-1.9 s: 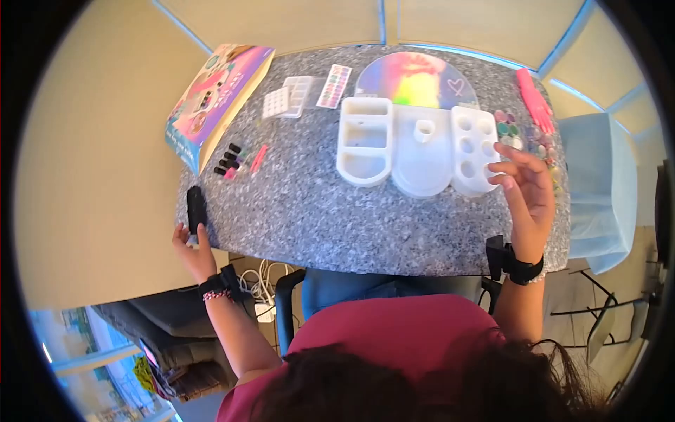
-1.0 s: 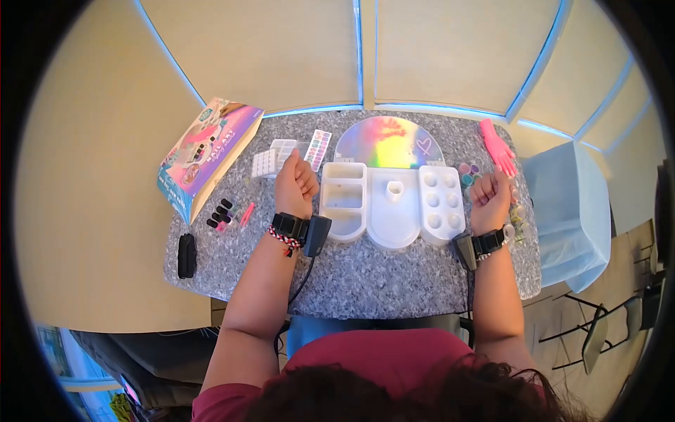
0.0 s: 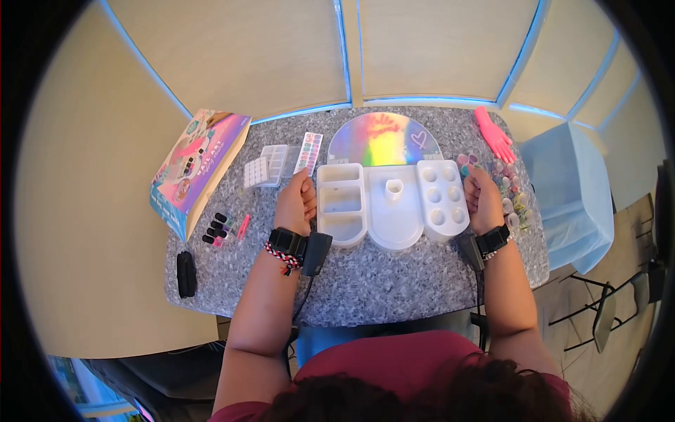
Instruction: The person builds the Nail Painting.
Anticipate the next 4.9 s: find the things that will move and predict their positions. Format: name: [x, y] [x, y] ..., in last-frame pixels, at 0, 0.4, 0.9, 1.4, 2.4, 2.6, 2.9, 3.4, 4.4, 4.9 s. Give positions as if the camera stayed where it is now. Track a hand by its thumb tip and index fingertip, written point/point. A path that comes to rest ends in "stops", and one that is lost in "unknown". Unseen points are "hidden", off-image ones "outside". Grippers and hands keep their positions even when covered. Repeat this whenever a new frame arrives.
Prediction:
left hand: [304, 164]/[301, 186] [305, 164]/[302, 186] [305, 164]/[303, 186] [306, 165]/[304, 187] [306, 164]/[305, 187] [306, 164]/[305, 187] [306, 165]/[305, 186] [303, 165]/[301, 186] [304, 145]/[319, 146] [325, 137]/[328, 142]
right hand: [472, 160]/[477, 180] [472, 161]/[478, 182] [472, 160]/[477, 180] [472, 161]/[477, 181] [472, 160]/[478, 183] [472, 161]/[479, 183] [472, 161]/[479, 183] [473, 159]/[477, 181] [470, 136]/[456, 134] [459, 128]/[447, 133]

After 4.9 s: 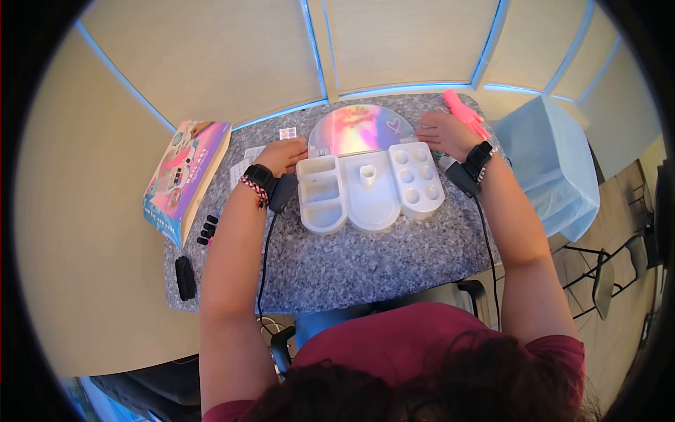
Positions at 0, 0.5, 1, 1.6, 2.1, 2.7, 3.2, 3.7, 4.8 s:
light pink glitter pot: hidden hidden hidden hidden [435, 141] [424, 136] [402, 157] stops
purple glitter pot: hidden hidden hidden hidden hidden hidden hidden [446, 140] [415, 151]
left hand: [301, 134]/[305, 139] [299, 138]/[300, 126] [302, 142]/[305, 133] [306, 160]/[302, 160] [305, 173]/[306, 169] stops
right hand: [425, 111]/[417, 117] [418, 114]/[411, 114] [419, 126]/[419, 122] [422, 139]/[419, 129] [441, 138]/[440, 134] [420, 140]/[423, 132] [401, 158]/[398, 150] [445, 139]/[447, 135] [433, 147]/[430, 137]

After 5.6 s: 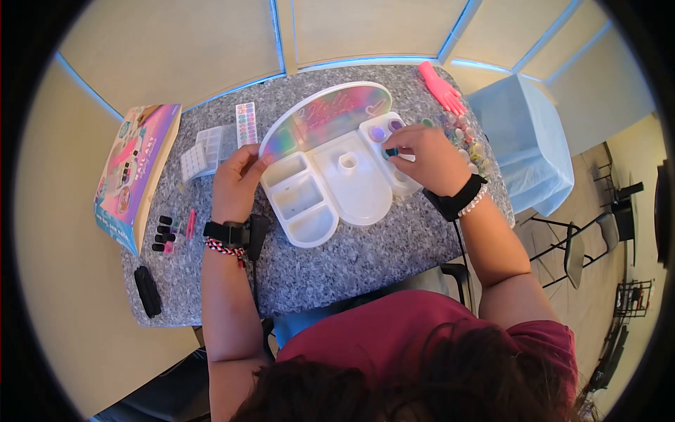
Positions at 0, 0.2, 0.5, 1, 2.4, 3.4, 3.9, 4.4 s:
green glitter pot: [427, 123] [427, 123] [427, 123] [427, 119] [408, 149] stops
silver glitter pot: [424, 139] [424, 139] [424, 139] [424, 139] [416, 167] [398, 178] stops
white glitter pot: hidden hidden [433, 134] [433, 134] [433, 134] [434, 135] [423, 164] [420, 165]
right hand: [395, 156]/[389, 144] [398, 154]/[391, 141] [430, 116]/[430, 107] [425, 122]/[429, 111] [418, 170]/[419, 144] [439, 143]/[435, 125] [428, 167]/[425, 153] [425, 169]/[419, 157]

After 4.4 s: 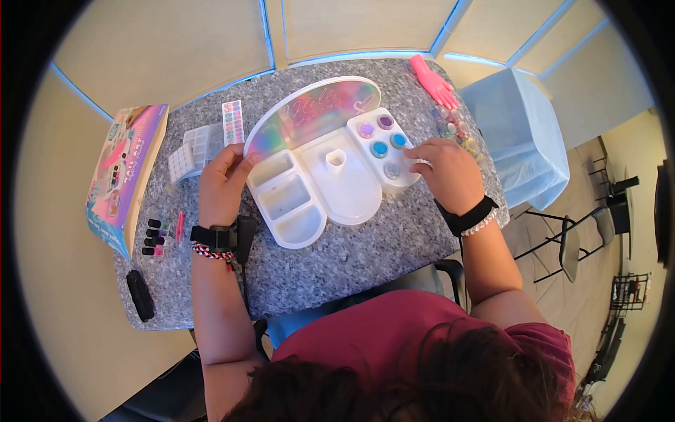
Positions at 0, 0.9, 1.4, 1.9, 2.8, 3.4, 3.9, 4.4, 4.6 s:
white glitter pot: [411, 161] [406, 177] stops
pink nail polish bottle: [152, 251] [152, 251] [152, 251] [152, 251] [254, 202] stops
light pink nail polish bottle: [153, 242] [153, 242] [153, 242] [153, 242] [153, 242] [153, 242] [153, 242] [147, 236] [254, 204]
left hand: [254, 154]/[256, 148] [246, 146]/[240, 127] [232, 143]/[233, 129] [139, 247]/[129, 245] [249, 202]/[241, 191] [245, 197]/[226, 184] [149, 248]/[138, 242] [148, 242]/[137, 235] [240, 212]/[237, 199]
right hand: [416, 165]/[410, 153] [420, 99]/[408, 93] [415, 110]/[389, 100] [422, 113]/[395, 107] [418, 114]/[393, 108] [417, 114]/[392, 109] [419, 113]/[403, 110] stops

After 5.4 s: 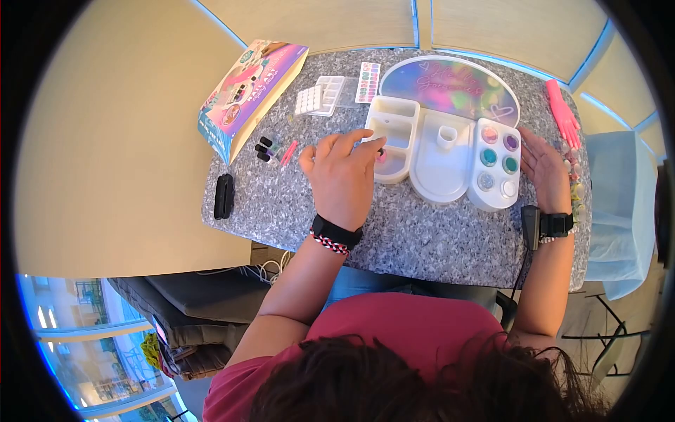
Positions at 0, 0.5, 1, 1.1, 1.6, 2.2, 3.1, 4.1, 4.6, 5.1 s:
purple nail polish bottle: [266, 151] [266, 151] [266, 151] [266, 151] [266, 151] [266, 151] [266, 150] [392, 154] stops
left hand: [373, 151]/[381, 140] [381, 158]/[380, 139] [382, 158]/[378, 129] [381, 157]/[378, 126] [375, 150]/[363, 117] [251, 147]/[251, 143] [260, 140]/[252, 141] [396, 152]/[398, 147] [397, 147]/[390, 135] [270, 140]/[262, 135]

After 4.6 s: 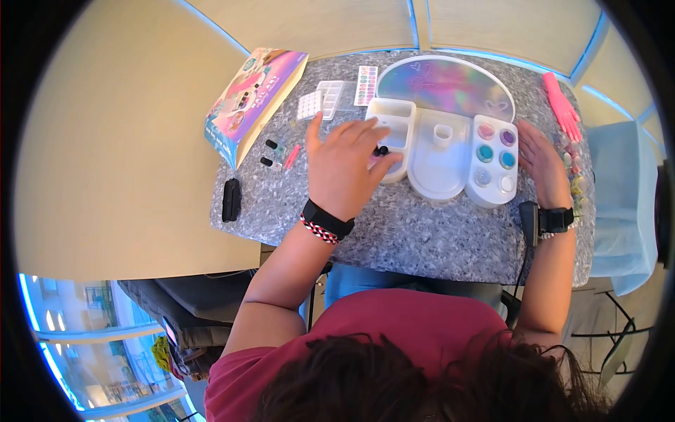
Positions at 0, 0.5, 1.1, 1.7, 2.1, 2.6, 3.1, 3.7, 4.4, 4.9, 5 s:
mint green nail polish bottle: [276, 147] [272, 144] [392, 155] stops
clear nail polish bottle: [271, 164] [271, 164] [271, 164] [271, 164] [262, 163] [366, 164] [371, 160] [371, 160] hidden hidden hidden
small pink nail file: [292, 156] [292, 156] [292, 156] [292, 156] [292, 156] [292, 156] [292, 156] [341, 151] [396, 171] stops
left hand: [392, 147]/[384, 136] [274, 145]/[265, 140] [391, 157]/[394, 146] [375, 151]/[367, 130] [270, 162]/[257, 158] [365, 168]/[355, 156] [324, 146]/[305, 137] [335, 161]/[331, 152] [388, 169]/[390, 163] stops

